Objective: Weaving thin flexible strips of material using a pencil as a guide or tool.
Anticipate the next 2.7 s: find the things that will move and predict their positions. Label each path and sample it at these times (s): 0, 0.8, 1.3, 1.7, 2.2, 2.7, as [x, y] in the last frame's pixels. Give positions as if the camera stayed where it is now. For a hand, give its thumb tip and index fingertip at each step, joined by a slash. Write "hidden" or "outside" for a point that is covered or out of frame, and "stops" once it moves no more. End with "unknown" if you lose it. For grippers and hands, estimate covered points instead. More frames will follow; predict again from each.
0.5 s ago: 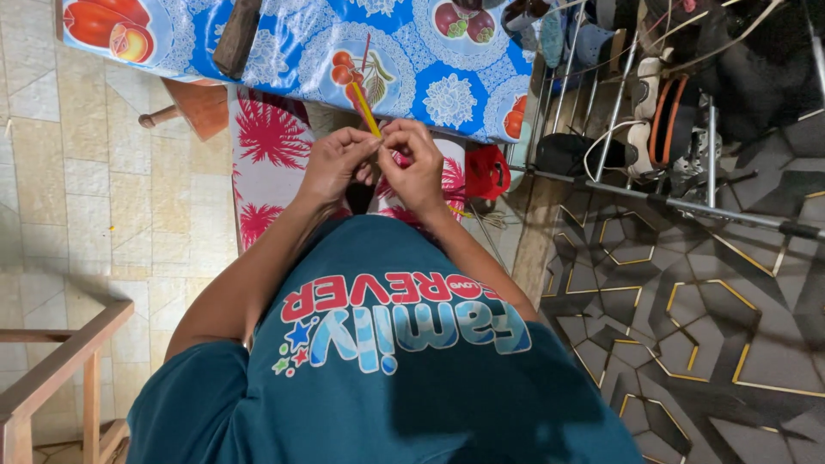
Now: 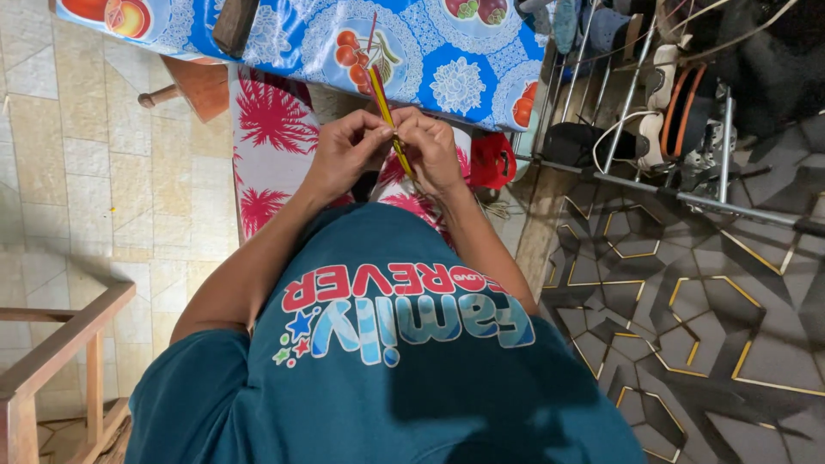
bunch of thin yellow and red weaving strips: [392, 129] [397, 132] [395, 138] [393, 144] [391, 156] [372, 139]
left hand: [393, 131]/[393, 127] [364, 123]/[362, 122] [374, 133]/[374, 123] [388, 145]/[388, 145] [388, 147]/[378, 152] [361, 128]/[349, 139]
right hand: [400, 136]/[398, 145] [423, 125]/[439, 149] [405, 133]/[416, 152] [408, 140]/[407, 150] [412, 155]/[423, 172] [456, 162]/[430, 169]

